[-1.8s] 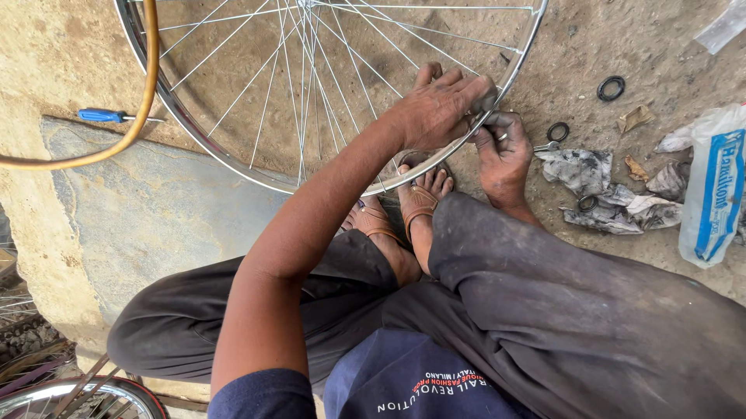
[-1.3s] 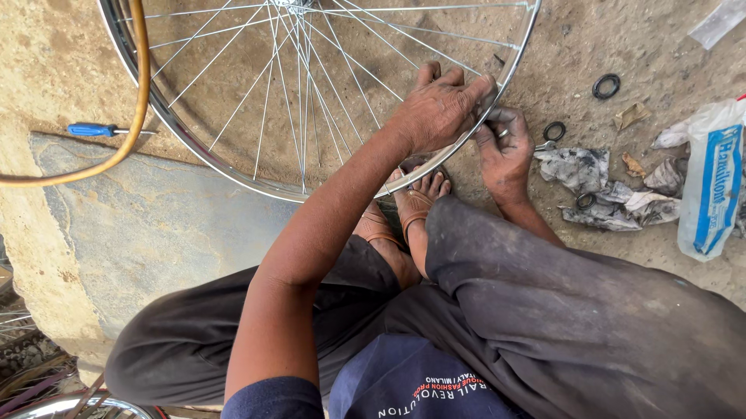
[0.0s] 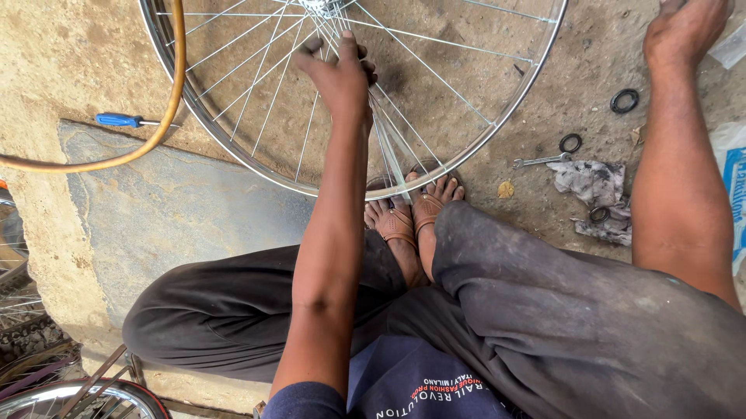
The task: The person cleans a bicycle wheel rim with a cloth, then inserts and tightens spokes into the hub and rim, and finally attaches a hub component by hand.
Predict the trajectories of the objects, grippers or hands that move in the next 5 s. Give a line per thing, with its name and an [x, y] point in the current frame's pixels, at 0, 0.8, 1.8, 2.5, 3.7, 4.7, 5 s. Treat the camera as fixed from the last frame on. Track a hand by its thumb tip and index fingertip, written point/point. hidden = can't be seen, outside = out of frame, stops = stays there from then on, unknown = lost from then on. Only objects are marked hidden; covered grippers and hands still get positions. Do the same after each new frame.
silver spoked bicycle wheel: [326, 12] [314, 8] outside outside outside outside outside
left hand: [348, 35]/[323, 39] [370, 45]/[370, 57] [292, 48]/[278, 30] [391, 66]/[356, 48] [507, 102]/[514, 89] [505, 105]/[517, 73] [510, 101]/[521, 72]

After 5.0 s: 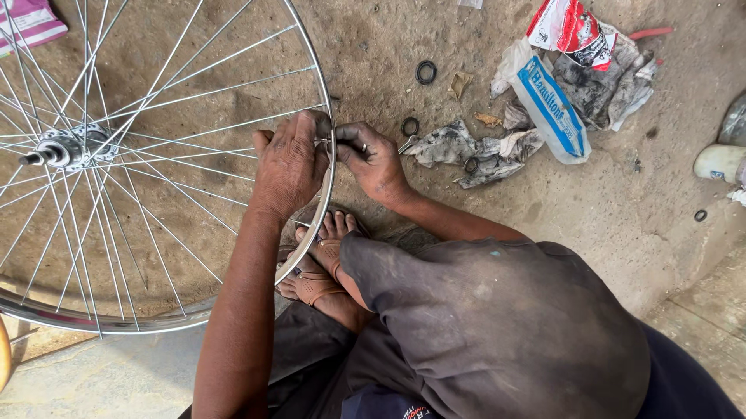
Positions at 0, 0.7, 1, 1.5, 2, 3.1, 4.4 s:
silver spoked bicycle wheel: [82, 148] [84, 144] [90, 143] [101, 149] [98, 148] [94, 154] [83, 158]
left hand: [324, 147]/[314, 121] [328, 149]/[320, 124] [328, 153]/[327, 136] [321, 106]/[306, 85] [225, 119]/[190, 109] [323, 150]/[320, 138] [333, 150]/[315, 110]

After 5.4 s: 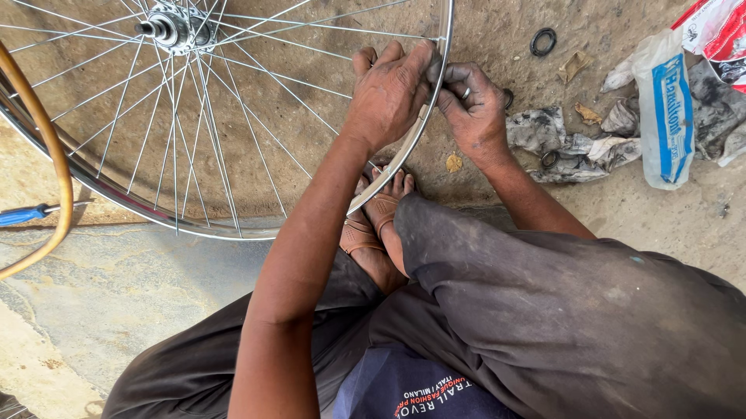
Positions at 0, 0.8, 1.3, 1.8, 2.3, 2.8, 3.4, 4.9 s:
silver spoked bicycle wheel: [184, 29] [212, 42] [182, 64] [181, 71] [184, 68] [183, 63] [186, 64] [187, 55]
left hand: [426, 88]/[431, 47] [321, 77]/[263, 61] [263, 88]/[199, 87] [213, 94]/[147, 81] [272, 96]/[272, 68] [367, 80]/[364, 69] [407, 91]/[414, 76] [421, 82]/[426, 45]

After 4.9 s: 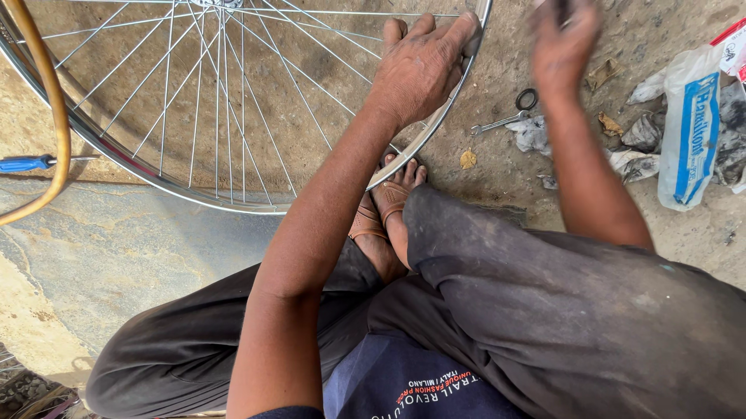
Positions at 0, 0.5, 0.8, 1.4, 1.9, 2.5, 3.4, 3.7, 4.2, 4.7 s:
silver spoked bicycle wheel: [221, 6] [222, 8] [219, 14] [211, 16] [212, 21] [213, 27] outside outside outside [227, 32]
left hand: [457, 61]/[469, 22] [457, 58]/[470, 22] [470, 31]/[468, 8] [438, 57]/[443, 37] [441, 55]/[451, 34] [465, 46]/[474, 11] [462, 42]/[470, 7] [461, 42]/outside [457, 53]/[462, 16] [424, 56]/[400, 13]

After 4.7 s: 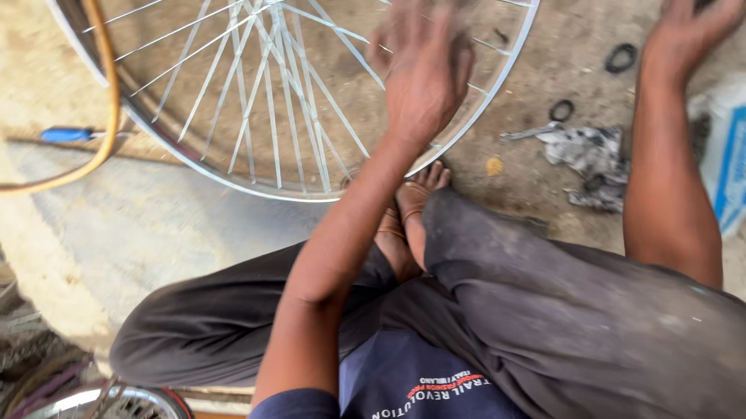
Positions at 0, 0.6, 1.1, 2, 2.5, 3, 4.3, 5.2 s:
silver spoked bicycle wheel: [268, 6] [263, 1] [271, 15] outside outside outside [287, 19] [290, 19]
left hand: [462, 41]/outside [366, 44]/[310, 23] [329, 39]/[285, 23] [403, 13]/[380, 28] [433, 49]/[424, 32] [486, 44]/[478, 31] [489, 74]/[489, 62] [504, 67]/[516, 31]
right hand: outside [481, 115]/[478, 106] [487, 113]/[483, 105] [469, 107]/[470, 100] [488, 100]/[488, 90] [481, 93]/[476, 81] [502, 76]/[510, 71] [504, 74]/[512, 66]

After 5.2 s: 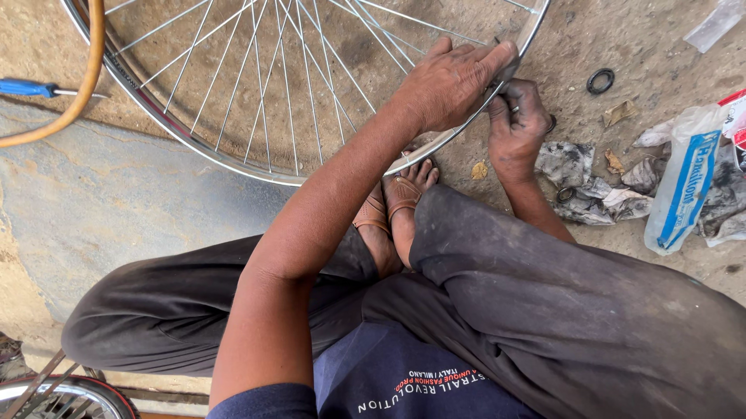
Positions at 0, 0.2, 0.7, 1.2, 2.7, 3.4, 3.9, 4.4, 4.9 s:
silver spoked bicycle wheel: [286, 6] outside outside outside [274, 11] [279, 6] outside outside outside
yellow rubber hose: [90, 84] [90, 84] [90, 84] [90, 84] [90, 84] [90, 84] [90, 84] [75, 93] [71, 89]
left hand: [491, 89]/[506, 56] [492, 86]/[506, 56] [496, 77]/[514, 38] [512, 51]/[525, 5] [457, 75]/[455, 58] [457, 89]/[456, 53] [219, 22]/outside [103, 104]/[52, 81] [91, 91]/[73, 104]

